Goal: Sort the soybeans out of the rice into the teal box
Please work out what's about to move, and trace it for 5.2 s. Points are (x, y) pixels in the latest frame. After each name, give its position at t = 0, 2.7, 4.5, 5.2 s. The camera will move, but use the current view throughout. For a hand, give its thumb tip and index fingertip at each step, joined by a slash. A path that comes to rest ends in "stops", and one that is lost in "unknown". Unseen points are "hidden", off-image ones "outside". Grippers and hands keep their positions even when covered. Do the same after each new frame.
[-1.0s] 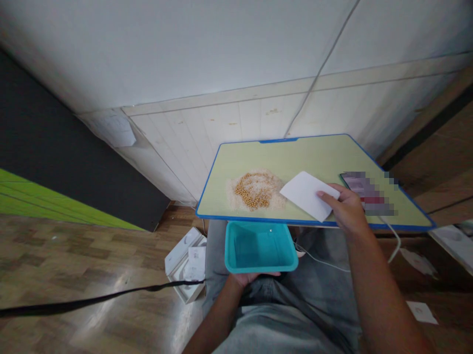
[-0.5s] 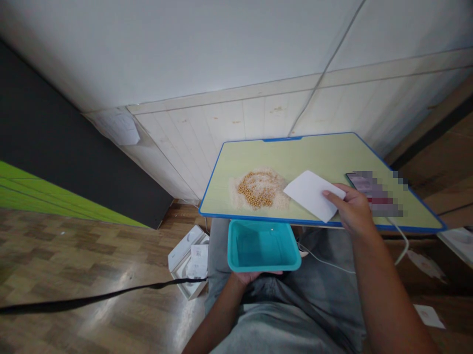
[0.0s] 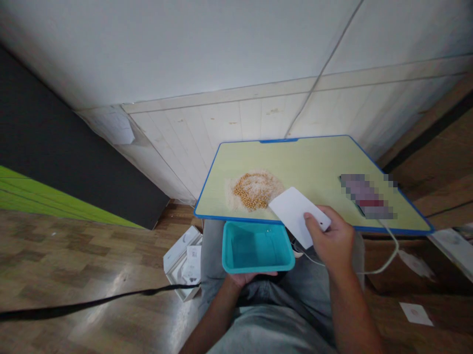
right hand: (302, 214)/(304, 213) (304, 212)/(304, 212) (302, 209)/(301, 209) (302, 206)/(299, 205)

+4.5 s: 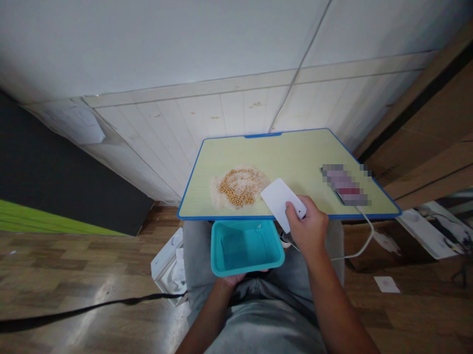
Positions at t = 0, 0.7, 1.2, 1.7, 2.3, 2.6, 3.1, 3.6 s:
white plastic scraper card: (282, 204) (283, 202) (282, 204) (276, 210) (284, 207) (268, 213) (280, 209) (276, 210)
right hand: (287, 203)/(287, 203) (288, 200)/(284, 199) (286, 203)/(282, 203) (281, 210)/(275, 210) (289, 205)/(287, 205) (274, 211)/(270, 213) (285, 207)/(282, 207) (281, 208)/(278, 208)

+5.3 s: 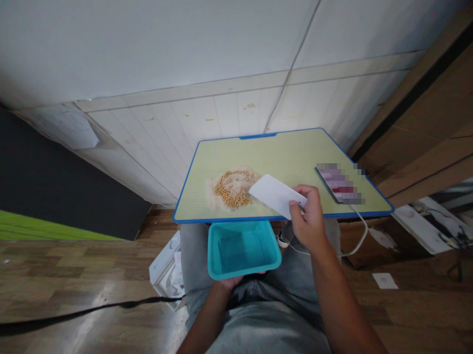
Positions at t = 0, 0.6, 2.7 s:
white plastic scraper card: (277, 196) (271, 195) (263, 206)
right hand: (288, 199)/(289, 192) (283, 193)/(272, 193) (273, 201)/(264, 204)

